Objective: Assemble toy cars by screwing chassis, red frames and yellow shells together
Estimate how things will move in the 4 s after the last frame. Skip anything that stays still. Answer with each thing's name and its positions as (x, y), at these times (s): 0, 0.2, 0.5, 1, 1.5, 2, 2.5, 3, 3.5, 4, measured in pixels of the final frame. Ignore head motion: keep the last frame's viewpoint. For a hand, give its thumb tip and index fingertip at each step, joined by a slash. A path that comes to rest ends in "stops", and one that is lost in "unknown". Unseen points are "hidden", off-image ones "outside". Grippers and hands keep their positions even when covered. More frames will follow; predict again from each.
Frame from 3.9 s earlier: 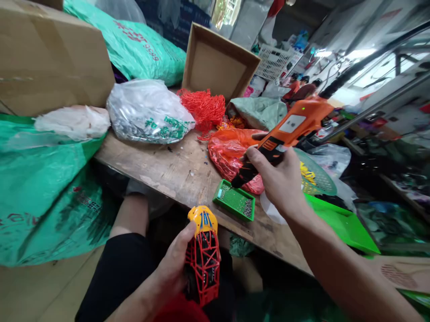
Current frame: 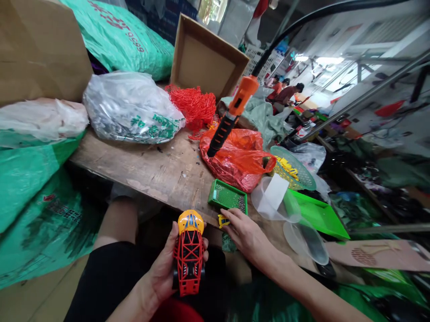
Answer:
small yellow and blue roof shell: (222, 221) (221, 221) (219, 221) (223, 223) (222, 224) (222, 225) (223, 226) (225, 226) (217, 239) (197, 258)
left hand: (180, 221)/(203, 231) (180, 223)/(203, 232) (180, 223)/(203, 233) (181, 224)/(204, 236) (182, 224)/(205, 237) (182, 225)/(204, 235) (180, 227)/(204, 231) (177, 229)/(204, 232) (180, 229)/(204, 236) (181, 230)/(202, 238)
right hand: (226, 224)/(217, 212) (230, 225)/(214, 210) (221, 227)/(215, 215) (221, 228)/(222, 217) (222, 227)/(220, 217) (226, 228)/(217, 217) (221, 228)/(219, 218) (224, 229)/(222, 219) (216, 245)/(217, 230) (197, 266)/(197, 247)

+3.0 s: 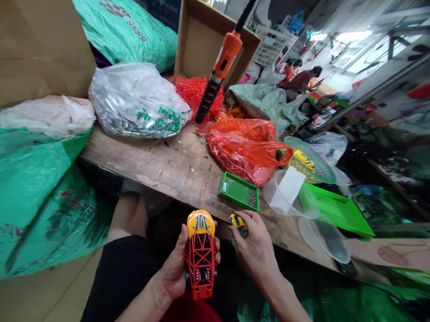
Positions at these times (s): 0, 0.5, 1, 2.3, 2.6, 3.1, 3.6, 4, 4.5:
small yellow and blue roof shell: (236, 221) (229, 235) (209, 253) (217, 250) (210, 250) (209, 249) (211, 250) (210, 250) (214, 250)
right hand: (235, 224)/(233, 214) (228, 240)/(228, 226) (209, 262)/(209, 243) (220, 257)/(218, 242) (213, 256)/(211, 242) (212, 255)/(209, 243) (212, 256)/(210, 243) (212, 257)/(209, 243) (218, 257)/(216, 244)

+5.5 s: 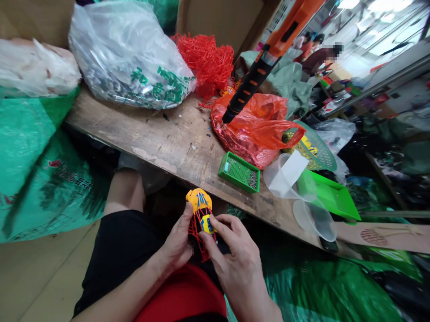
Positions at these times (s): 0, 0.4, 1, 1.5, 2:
red and yellow toy car: (200, 223) (198, 225) (200, 228) (190, 219) (189, 225)
small yellow and blue roof shell: (207, 224) (204, 227) (202, 229) (191, 222) (190, 226)
left hand: (191, 201)/(207, 210) (186, 204)/(207, 212) (186, 202)/(212, 218) (179, 215)/(194, 210) (195, 229)/(200, 215)
right hand: (208, 230)/(204, 222) (211, 231)/(202, 226) (199, 233)/(206, 201) (187, 226)/(190, 195) (192, 226)/(189, 199)

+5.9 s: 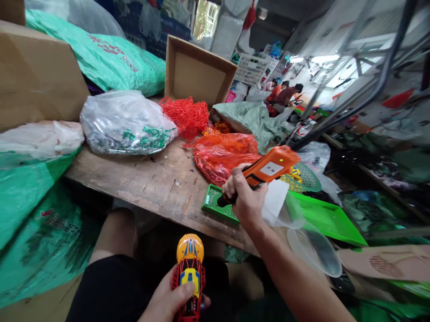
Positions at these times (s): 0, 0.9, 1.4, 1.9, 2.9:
orange electric screwdriver: (259, 174) (249, 266) (252, 264) (249, 262) (262, 232)
left hand: (195, 276)/(196, 268) (204, 277)/(202, 266) stops
right hand: (234, 167)/(239, 172) (213, 254)/(221, 252) (211, 253)/(219, 252) (207, 254)/(214, 254) (223, 218)/(231, 220)

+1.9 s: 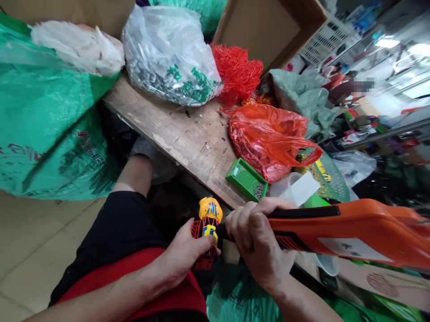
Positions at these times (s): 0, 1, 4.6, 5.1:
orange electric screwdriver: (322, 233) (373, 208) (345, 254) (328, 248)
right hand: (251, 213)/(258, 216) (305, 182)/(303, 188) (277, 241)/(280, 234) unknown

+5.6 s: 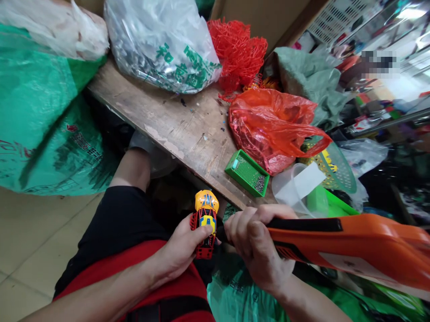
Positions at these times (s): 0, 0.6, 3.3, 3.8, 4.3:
orange electric screwdriver: (319, 243) (325, 239) (306, 146) (312, 146) (412, 169)
left hand: (216, 224)/(211, 220) (223, 234)/(214, 218) unknown
right hand: (252, 220)/(254, 226) (260, 220)/(266, 218) (282, 130)/(280, 139) (287, 129)/(284, 139) (320, 146)/(315, 164)

